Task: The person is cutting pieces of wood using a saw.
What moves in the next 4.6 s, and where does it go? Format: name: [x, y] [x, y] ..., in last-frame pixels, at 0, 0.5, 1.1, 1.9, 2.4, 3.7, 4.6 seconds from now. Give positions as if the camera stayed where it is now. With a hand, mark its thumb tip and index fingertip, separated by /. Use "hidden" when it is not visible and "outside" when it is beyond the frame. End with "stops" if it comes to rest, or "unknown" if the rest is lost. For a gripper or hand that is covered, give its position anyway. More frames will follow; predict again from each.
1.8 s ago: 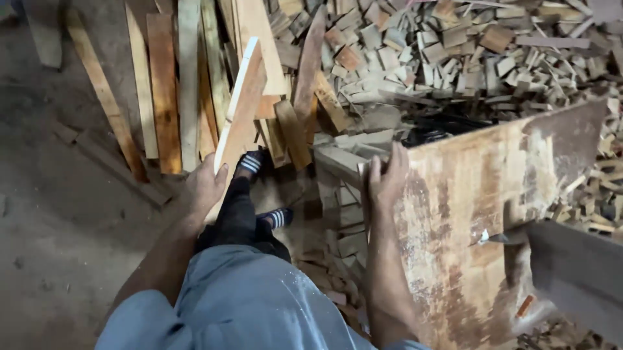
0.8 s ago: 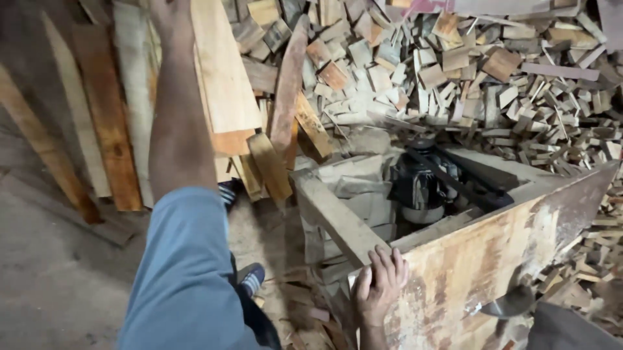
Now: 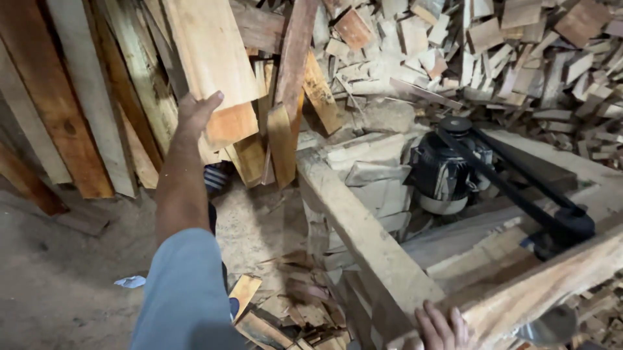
pale tapered wooden board: [209, 41] [277, 183] [304, 340] [342, 321] [363, 332] [396, 315] [398, 317]
orange-tinted tapered wooden board: [231, 123] [204, 294] [313, 326] [354, 299] [368, 287] stops
left hand: [215, 97]/[196, 88] [209, 260]/[205, 230] outside outside outside/[323, 348] [374, 343]/[363, 334] [375, 345]/[364, 335]
right hand: [415, 328]/[415, 309] [419, 304]/[448, 292] outside outside outside outside/[369, 343] outside/[371, 345]

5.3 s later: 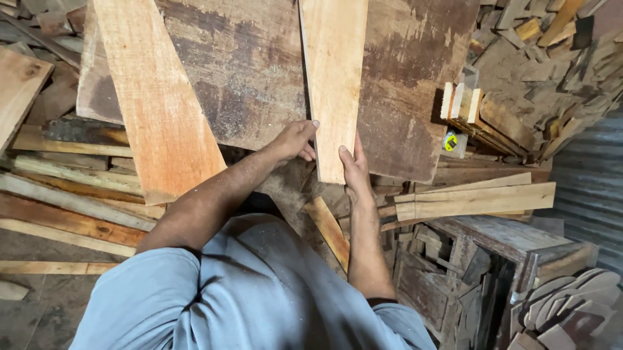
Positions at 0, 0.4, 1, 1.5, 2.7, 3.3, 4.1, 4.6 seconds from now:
pale tapered wooden board: [334, 80] [335, 81] [336, 74] [336, 68] [112, 87] [35, 175] outside outside
orange-tinted tapered wooden board: [158, 102] [158, 102] [158, 102] [158, 102] [158, 102] [133, 70] [153, 108] [258, 161]
left hand: [315, 121]/[320, 130] [316, 118]/[320, 131] [316, 116]/[319, 126] [317, 109]/[318, 121] [173, 203]/[160, 172] [29, 196]/[38, 193] [118, 179]/[132, 176] [173, 207]/[163, 176]
right hand: [340, 147]/[351, 128] [339, 145]/[351, 127] [339, 143]/[351, 125] [339, 136]/[351, 117] [183, 189]/[183, 152] [158, 142]/[163, 113] [186, 156]/[191, 151] [291, 209]/[335, 191]

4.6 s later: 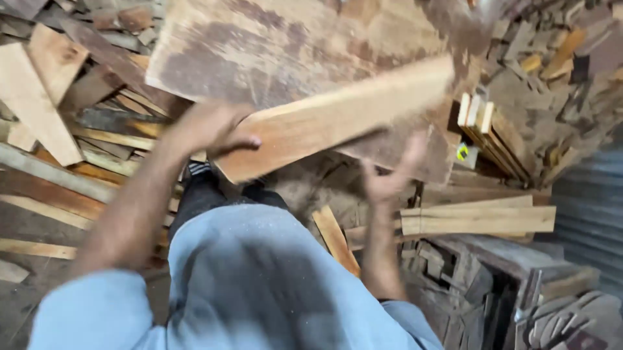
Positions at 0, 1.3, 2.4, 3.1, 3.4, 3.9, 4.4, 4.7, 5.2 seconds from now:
orange-tinted tapered wooden board: [331, 117] [357, 96] [363, 83] [363, 79] [364, 72] [364, 75] [361, 83] [361, 82] [363, 74]
left hand: [264, 138]/[257, 115] [345, 137]/[340, 149] [351, 121]/[347, 136] [351, 113]/[347, 130] [352, 104]/[348, 121] [352, 111]/[347, 128] [349, 126]/[344, 140] [350, 120]/[345, 135] [349, 108]/[344, 124]
right hand: [358, 158]/[402, 137] [359, 148]/[369, 133] [364, 134]/[374, 121] [365, 125]/[375, 113] [366, 116]/[376, 105] [366, 122]/[374, 108] [363, 137]/[373, 124] [364, 130]/[374, 118] [364, 122]/[374, 109]

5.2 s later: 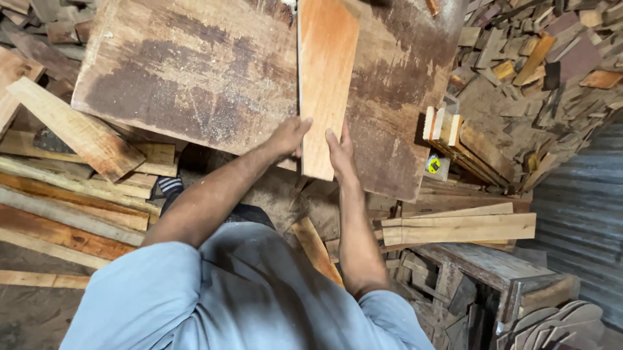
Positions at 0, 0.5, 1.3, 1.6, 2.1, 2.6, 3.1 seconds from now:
orange-tinted tapered wooden board: [326, 80] [321, 93] [322, 93] [324, 93] [325, 89] [325, 81] [253, 118]
left hand: [310, 119]/[307, 135] [305, 141]/[302, 156] [305, 141]/[302, 154] [308, 139]/[304, 153] [308, 131]/[304, 145] [309, 126]/[304, 141] [271, 205]/[277, 189]
right hand: [328, 133]/[341, 117] [323, 152]/[336, 135] [323, 152]/[337, 136] [326, 151]/[339, 135] [326, 144]/[340, 131] [327, 138]/[339, 123] [292, 185]/[295, 161]

